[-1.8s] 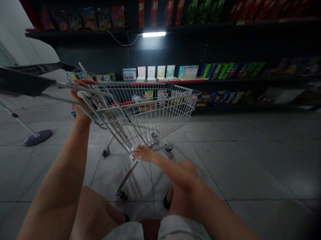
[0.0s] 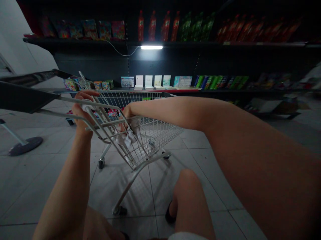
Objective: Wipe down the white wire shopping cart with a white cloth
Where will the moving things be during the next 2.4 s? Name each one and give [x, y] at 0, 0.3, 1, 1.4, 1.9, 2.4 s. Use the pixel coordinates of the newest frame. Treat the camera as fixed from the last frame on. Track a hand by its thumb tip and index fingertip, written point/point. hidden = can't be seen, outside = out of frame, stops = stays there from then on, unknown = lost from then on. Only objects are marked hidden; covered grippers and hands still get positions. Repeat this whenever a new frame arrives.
white wire shopping cart: [134, 131] [133, 132] [139, 133] [151, 135] [145, 130] [139, 127]
left hand: [75, 95]/[90, 106] [72, 98]/[87, 107] [69, 97]/[87, 102] [142, 116]/[138, 116] [132, 112]/[118, 117] [115, 118]/[97, 116]

